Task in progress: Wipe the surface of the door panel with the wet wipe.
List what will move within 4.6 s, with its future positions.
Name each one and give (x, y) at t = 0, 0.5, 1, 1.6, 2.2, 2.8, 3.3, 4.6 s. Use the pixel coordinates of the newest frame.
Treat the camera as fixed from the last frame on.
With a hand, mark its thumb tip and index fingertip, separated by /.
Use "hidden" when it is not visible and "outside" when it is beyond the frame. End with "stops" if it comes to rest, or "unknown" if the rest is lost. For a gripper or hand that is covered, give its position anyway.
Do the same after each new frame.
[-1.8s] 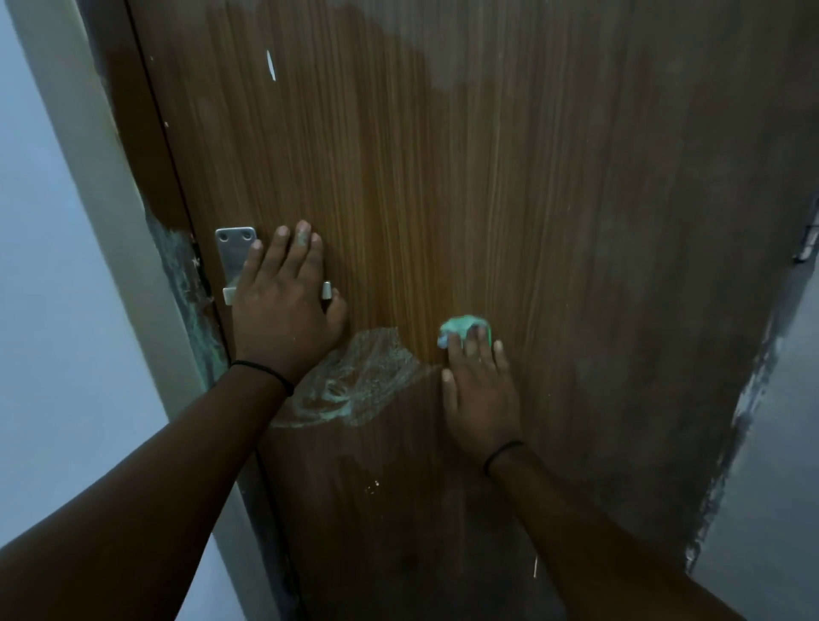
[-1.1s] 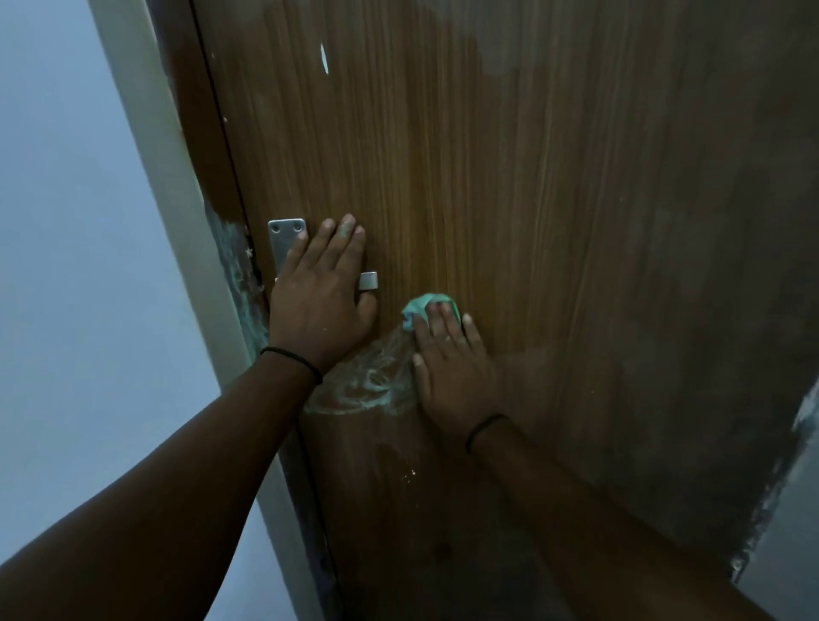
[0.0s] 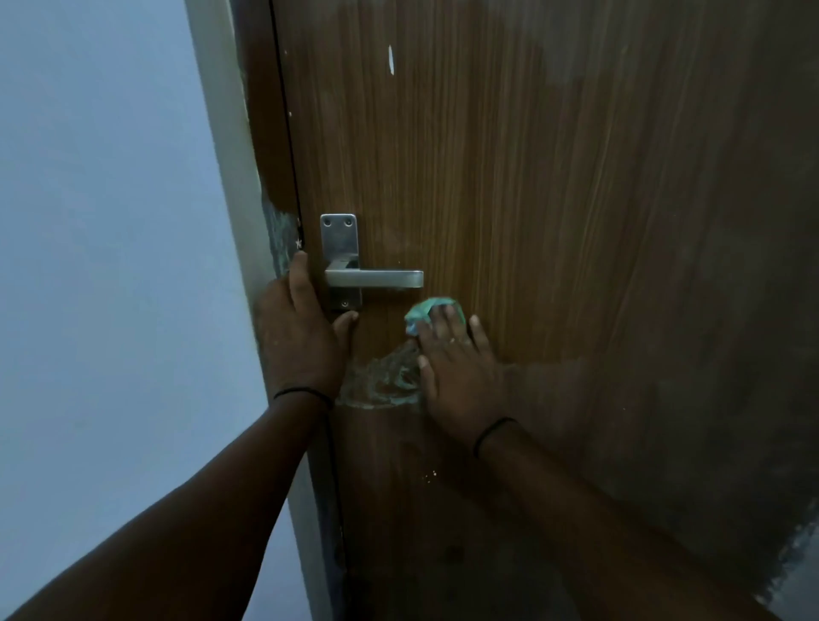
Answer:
green wet wipe: (434, 315) (400, 347) (416, 369) (468, 342) (495, 350) (559, 369) (505, 355) (424, 380)
left hand: (354, 313)/(302, 259) (358, 308)/(339, 337) (374, 310)/(354, 324) (372, 307)/(352, 319) (374, 307)/(355, 317) (373, 311)/(355, 327) (370, 307)/(355, 330) (359, 397)/(356, 437)
right hand: (426, 357)/(428, 317) (400, 390)/(396, 353) (419, 410)/(414, 376) (453, 383)/(459, 347) (478, 386)/(490, 352) (540, 403)/(554, 371) (491, 391)/(501, 357) (416, 420)/(417, 383)

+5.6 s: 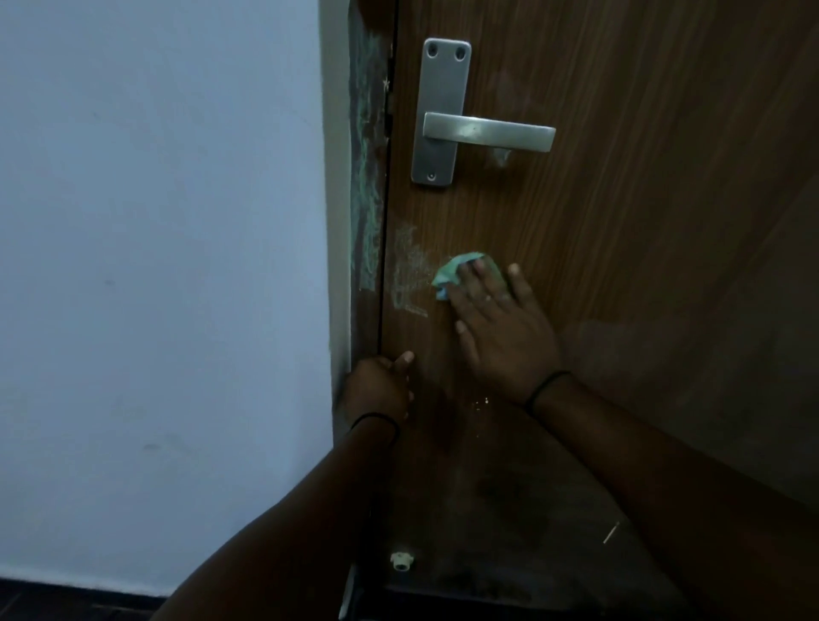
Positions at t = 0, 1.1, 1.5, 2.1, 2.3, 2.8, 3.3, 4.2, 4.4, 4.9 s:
green wet wipe: (461, 274) (425, 239) (413, 231) (371, 265) (370, 266) (370, 205) (369, 221) (369, 95) (372, 56) (370, 33)
left hand: (410, 350)/(409, 383) (407, 351)/(410, 380) (409, 356)/(414, 370) (401, 391)/(399, 400) (400, 387)/(397, 400) (397, 362)/(396, 377) (394, 352)/(389, 365) (387, 356)/(387, 371) (392, 361)/(397, 372) (369, 367)/(380, 367)
right hand: (463, 321)/(457, 279) (434, 283)/(424, 239) (418, 278)/(408, 235) (381, 303)/(369, 262) (373, 311)/(365, 272) (363, 255)/(363, 213) (368, 268)/(363, 224) (357, 162)/(363, 108) (355, 133)/(364, 68) (357, 105)/(354, 44)

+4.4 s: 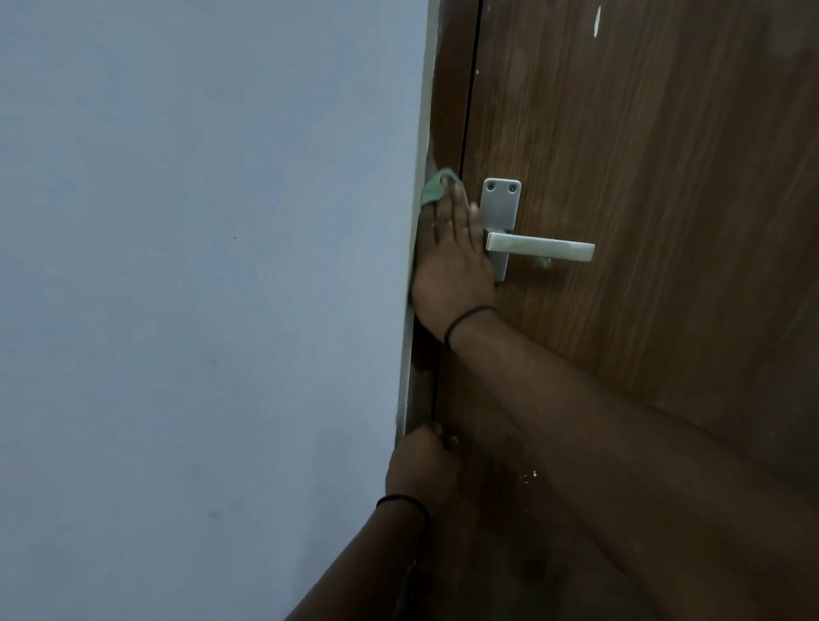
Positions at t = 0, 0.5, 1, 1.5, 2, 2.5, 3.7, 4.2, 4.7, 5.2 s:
green wet wipe: (443, 188) (442, 173) (494, 388) (453, 103) (442, 197) (449, 136) (467, 259) (524, 283) (554, 277) (546, 286)
left hand: (448, 433)/(451, 443) (428, 439)/(437, 438) (417, 412)/(427, 418) (469, 354)/(449, 314) (459, 389)/(433, 324) (452, 387)/(423, 332) (460, 390)/(451, 363) (455, 395)/(448, 368) (454, 395)/(444, 361) (472, 393)/(465, 369)
right hand: (427, 243)/(434, 195) (430, 223)/(427, 179) (499, 399)/(483, 379) (474, 126)/(461, 90) (445, 239)/(422, 204) (474, 138)/(456, 119) (494, 308)/(469, 267) (539, 285)/(526, 280) (566, 305)/(565, 271) (523, 336)/(523, 286)

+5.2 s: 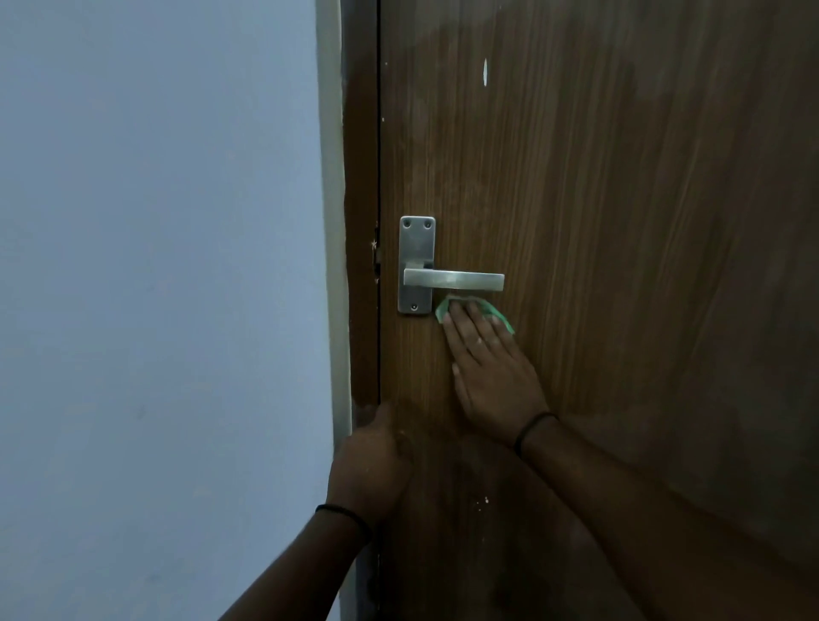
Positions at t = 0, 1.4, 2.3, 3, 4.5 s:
green wet wipe: (473, 314) (490, 121) (411, 151) (402, 243) (481, 275)
left hand: (409, 425)/(403, 400) (406, 313)/(388, 250) (402, 291)/(395, 254) (378, 288)/(383, 278) (396, 265)/(413, 282)
right hand: (456, 363)/(452, 315) (492, 181)/(470, 134) (427, 146)/(412, 150) (411, 252)/(397, 242) (498, 273)/(483, 267)

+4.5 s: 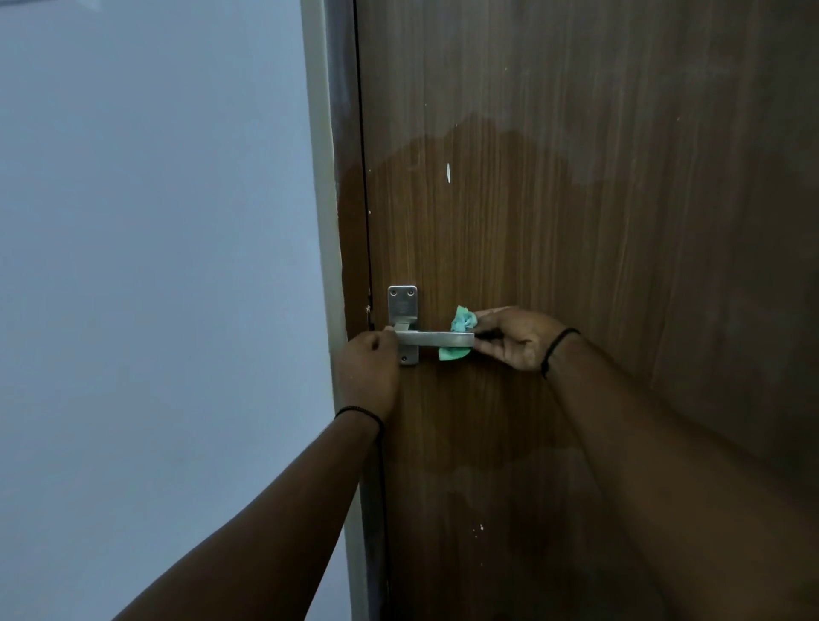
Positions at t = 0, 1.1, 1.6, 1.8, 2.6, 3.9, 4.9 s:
green wet wipe: (458, 332) (440, 329) (436, 344) (434, 349) (428, 371) (384, 350) (389, 298)
left hand: (385, 329)/(400, 342) (383, 331)/(402, 346) (338, 333)/(368, 336) (341, 334)/(369, 340) (361, 342)/(382, 345) (347, 368)/(379, 374) (374, 303)/(380, 289)
right hand: (471, 330)/(460, 324) (441, 329)/(438, 327) (372, 328)/(368, 329) (374, 318)/(372, 317) (435, 365)/(444, 354) (389, 357)/(371, 357) (441, 392)/(435, 388)

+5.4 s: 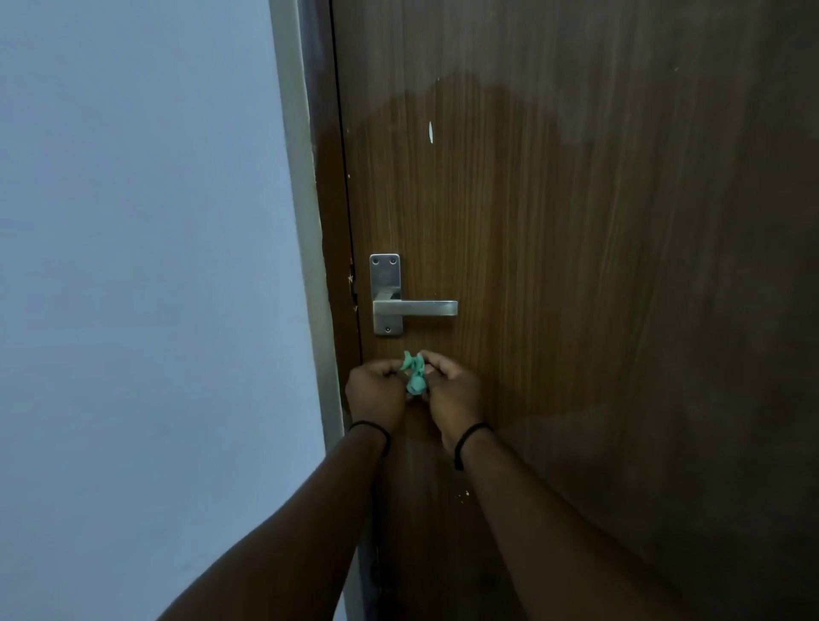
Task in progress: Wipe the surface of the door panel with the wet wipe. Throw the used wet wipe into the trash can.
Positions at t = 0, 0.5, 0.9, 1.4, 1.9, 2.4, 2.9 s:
green wet wipe: (415, 374) (441, 348) (507, 319) (576, 208) outside outside outside
left hand: (404, 371)/(408, 362) (425, 356)/(425, 351) (481, 325)/(480, 313) (559, 208)/(565, 204) outside outside outside
right hand: (430, 367)/(420, 351) (451, 353)/(437, 334) (494, 320)/(510, 304) (590, 191)/(585, 200) outside outside outside

